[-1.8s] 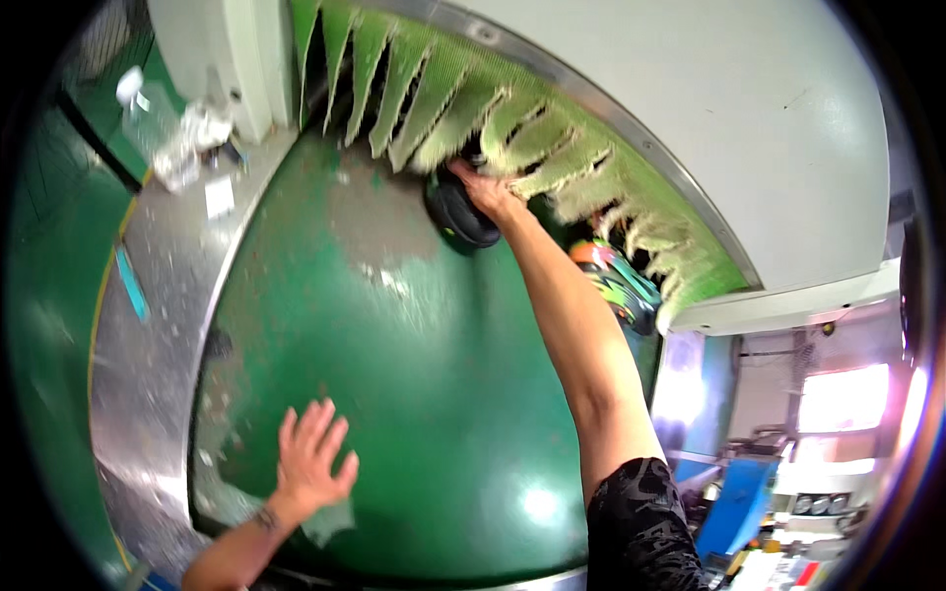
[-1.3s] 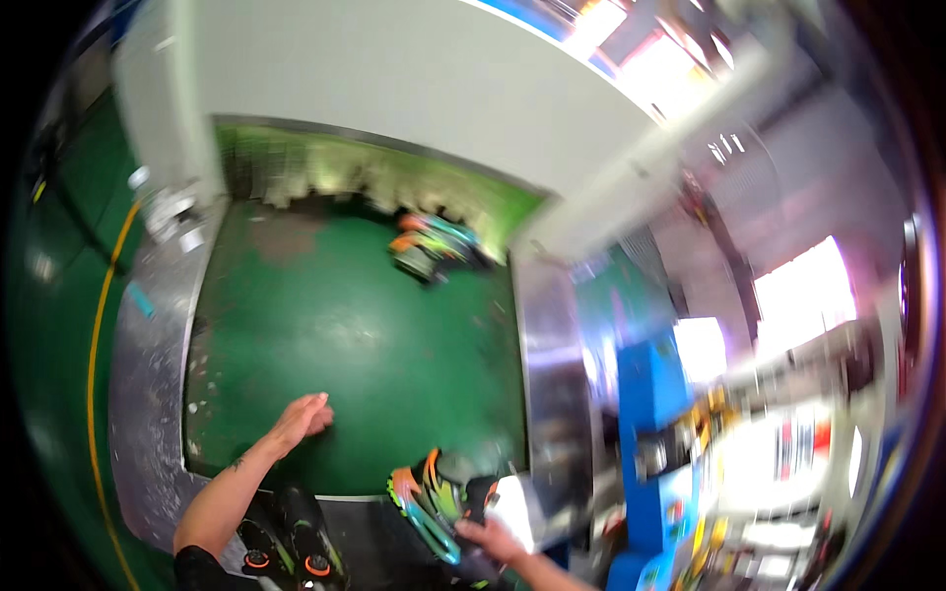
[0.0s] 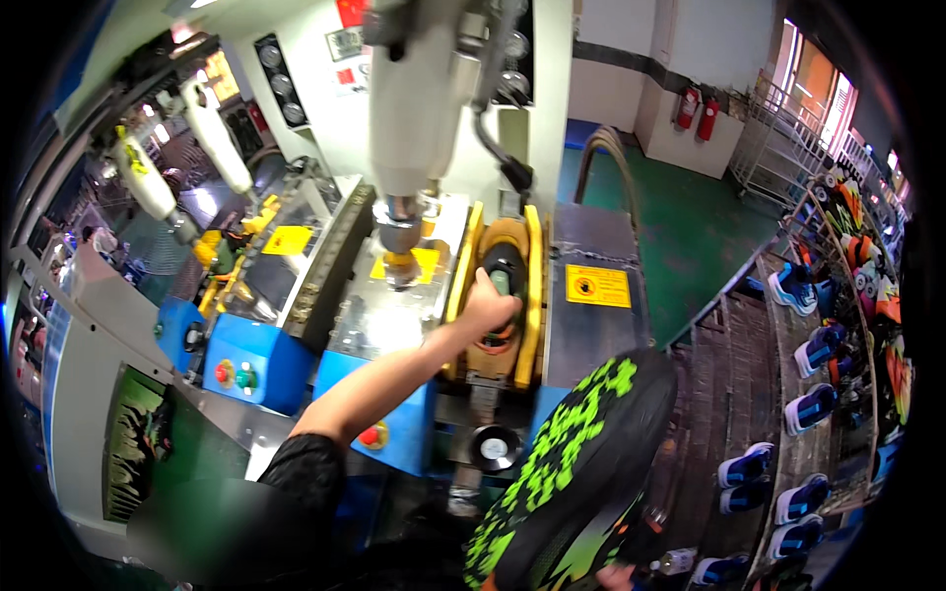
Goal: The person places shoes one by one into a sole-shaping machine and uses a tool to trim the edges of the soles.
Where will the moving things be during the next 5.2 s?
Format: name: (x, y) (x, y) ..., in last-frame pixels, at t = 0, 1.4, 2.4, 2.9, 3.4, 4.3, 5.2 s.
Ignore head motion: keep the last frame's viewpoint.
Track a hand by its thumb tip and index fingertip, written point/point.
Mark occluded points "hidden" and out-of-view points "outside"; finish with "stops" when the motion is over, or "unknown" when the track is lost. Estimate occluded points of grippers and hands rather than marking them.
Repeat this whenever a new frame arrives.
black and green sneaker: (224, 580) (224, 580) (224, 580) (222, 575) (203, 549) hidden hidden
black and green sneaker: (576, 473) (453, 273) hidden hidden hidden hidden hidden
black and green sneaker: (501, 293) (317, 517) (247, 542) (250, 527) (188, 530) hidden hidden
left hand: (512, 303)/(488, 280) (289, 539)/(291, 538) (249, 565)/(235, 551) outside (190, 566)/(188, 547) unknown
right hand: (601, 547)/(609, 521) (501, 292)/(526, 275) (278, 536)/(273, 532) (267, 560)/(263, 524) (196, 553)/(198, 528) unknown

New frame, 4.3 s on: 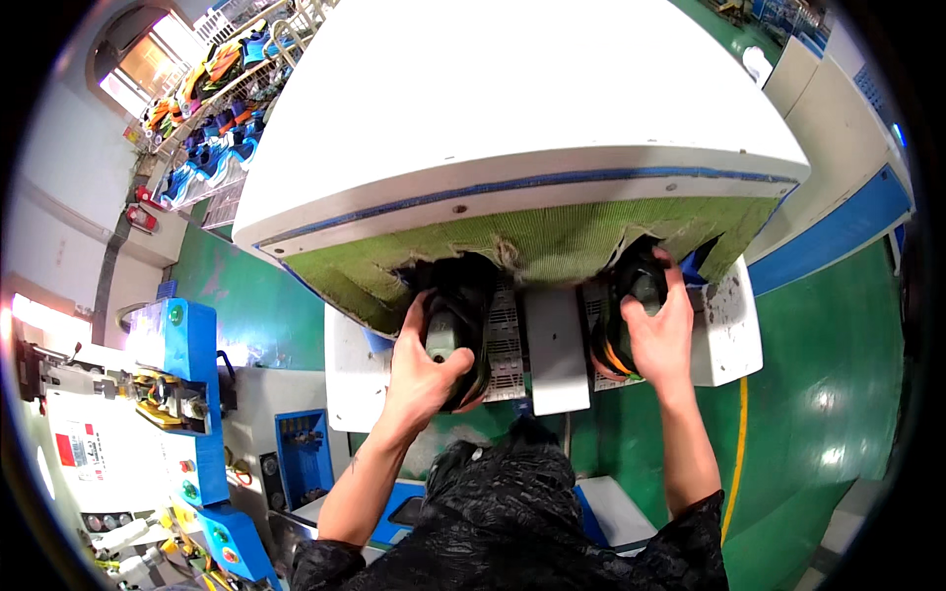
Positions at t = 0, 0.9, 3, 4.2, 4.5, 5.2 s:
black and green sneaker: outside outside (209, 550) (203, 529) (201, 528) (186, 547)
black and green sneaker: hidden hidden (200, 529) (355, 560) (345, 558) (313, 563)
left hand: (468, 350)/(439, 291) outside (211, 530)/(207, 538) (361, 566)/(368, 578) (350, 557)/(347, 566) (321, 576)/(321, 575)
right hand: (636, 299)/(660, 253) outside (214, 535)/(212, 521) (202, 527)/(192, 516) (197, 526)/(188, 516) (244, 524)/(225, 520)

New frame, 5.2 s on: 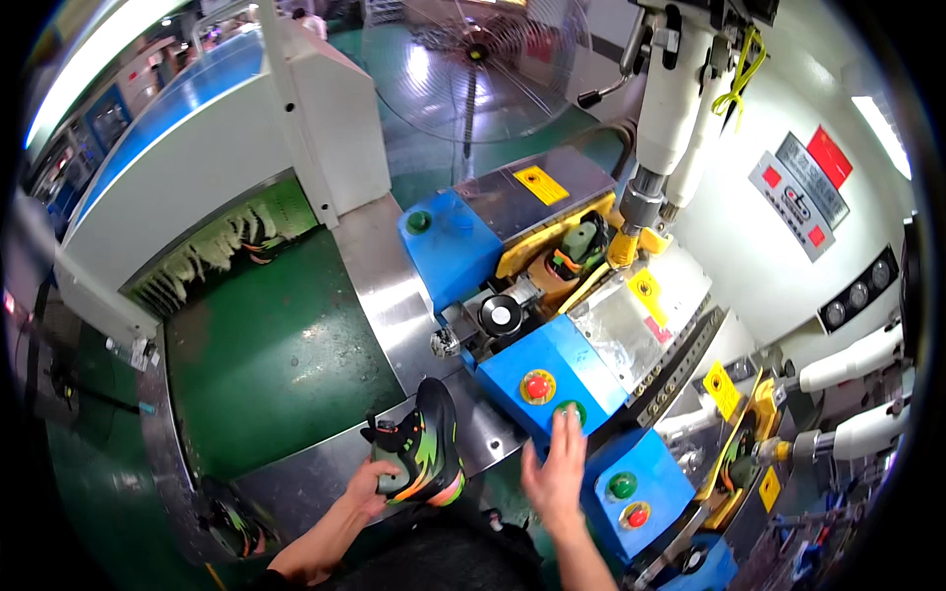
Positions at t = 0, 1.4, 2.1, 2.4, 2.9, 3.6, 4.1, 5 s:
black and green sneaker: (739, 458) (739, 458) (739, 458) (739, 458) (739, 458) (739, 458) (739, 458) (604, 565)
black and green sneaker: (421, 446) (274, 486) stops
black and green sneaker: hidden hidden (286, 237) (276, 254) (283, 401) (411, 497) outside (770, 552)
left hand: (393, 472)/(399, 450) (271, 392)/(266, 380) (272, 394)/(269, 383) (271, 393)/(266, 380) (260, 368)/(262, 366) (373, 489)/(420, 452) (723, 544)/(730, 499) outside/(592, 547)
right hand: (527, 452)/(555, 420) (273, 314)/(269, 297) (272, 236)/(277, 220) (265, 240)/(270, 226) (338, 438)/(353, 436) (412, 545)/(442, 509) outside (760, 545)/(752, 533)

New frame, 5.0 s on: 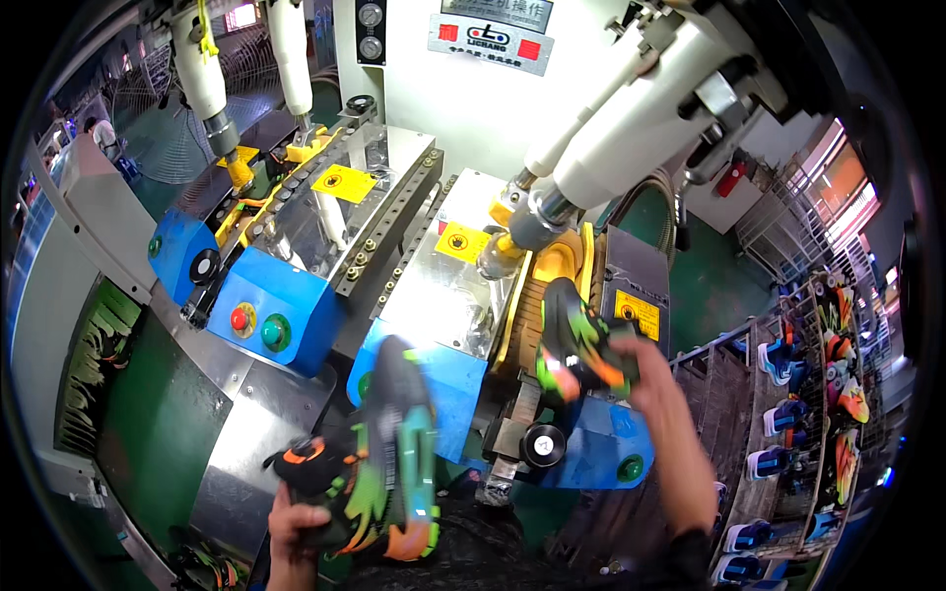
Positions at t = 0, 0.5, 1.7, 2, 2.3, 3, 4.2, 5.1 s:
black and green sneaker: (377, 458) (305, 521) (309, 489) (300, 480) (307, 476) (218, 509) hidden hidden
black and green sneaker: (229, 570) (229, 570) (229, 570) (229, 570) (229, 570) (229, 570) outside hidden
black and green sneaker: (584, 347) (559, 299) (543, 303) stops
left hand: (320, 518)/(321, 444) (274, 555)/(280, 549) (283, 501)/(287, 487) (274, 498)/(268, 469) (276, 493)/(276, 464) (243, 517)/(225, 511) outside outside
right hand: (615, 342)/(597, 335) (557, 301)/(580, 291) (568, 379)/(577, 377) (416, 384)/(432, 356) (345, 345)/(360, 308) (272, 493)/(266, 486) unknown

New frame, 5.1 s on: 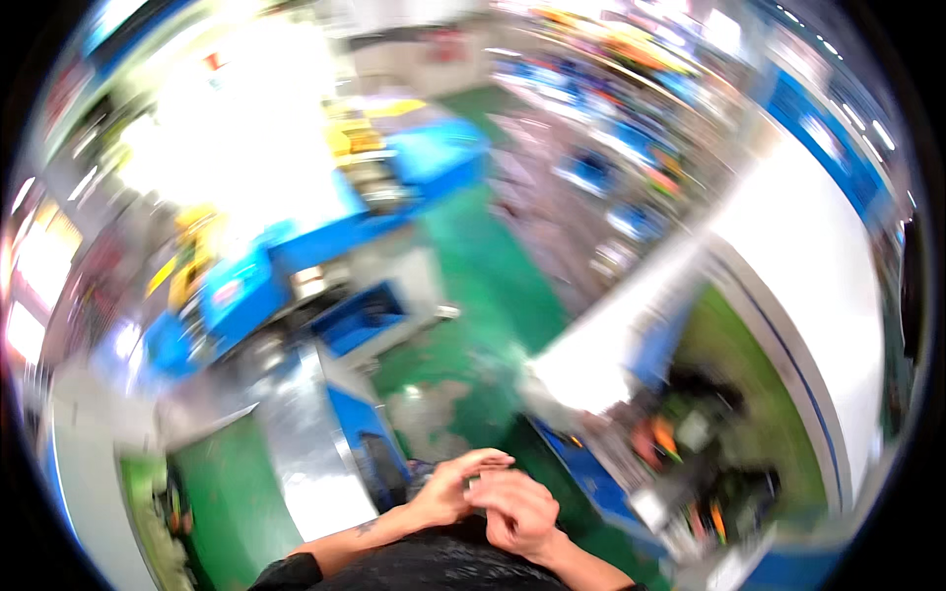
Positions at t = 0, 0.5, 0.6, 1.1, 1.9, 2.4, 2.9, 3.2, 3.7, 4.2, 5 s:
black and green sneaker: (188, 267) (188, 267) (188, 267) (188, 267) (188, 267) (188, 267) (175, 267) (162, 375) (252, 457) (267, 433) (265, 439)
black and green sneaker: (174, 505) (174, 505) (174, 505) (183, 510) (209, 487) (226, 316) (220, 293) (178, 287) (196, 265) (186, 268) (179, 244)
left hand: (490, 492)/(499, 457) (264, 590)/(255, 590) outside outside (220, 520)/(228, 494) (183, 332)/(175, 337) (165, 271)/(166, 263) (153, 419)/(152, 416) (244, 473)/(251, 473) (281, 440)/(262, 442) (263, 460)/(260, 458)
right hand: (488, 494)/(476, 492) (256, 488)/(257, 481) (230, 518)/(217, 504) (186, 509)/(168, 499) (231, 496)/(210, 462) (244, 306)/(246, 292) (219, 286)/(227, 276) (177, 268)/(183, 272) (187, 250)/(192, 246) (180, 263)/(183, 249) (278, 366)/(269, 359)

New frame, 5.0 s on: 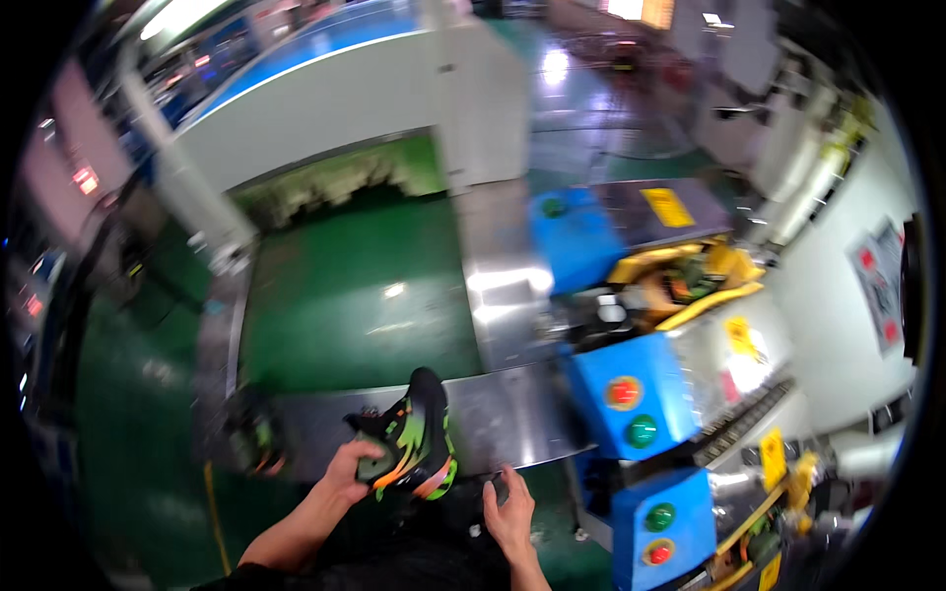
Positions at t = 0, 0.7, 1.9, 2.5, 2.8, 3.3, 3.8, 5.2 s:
black and green sneaker: (414, 439) (292, 437) (292, 437) (292, 437) (292, 437) hidden hidden hidden
black and green sneaker: (754, 557) (754, 557) (754, 557) (754, 557) (754, 557) (754, 557) (754, 557) (438, 522)
black and green sneaker: hidden hidden (327, 228) (353, 364) (314, 394) (420, 472) outside (736, 537)
left hand: (375, 453)/(385, 439) (285, 368)/(276, 347) (306, 340)/(302, 330) (298, 335)/(291, 323) (333, 360)/(344, 391) (387, 464)/(444, 443) outside/(708, 550) (408, 533)/(414, 528)
right hand: (489, 485)/(505, 466) (357, 376)/(362, 368) (305, 211)/(304, 200) (349, 364)/(361, 365) (329, 404)/(320, 353) (412, 534)/(446, 501) outside (738, 539)/(754, 538)

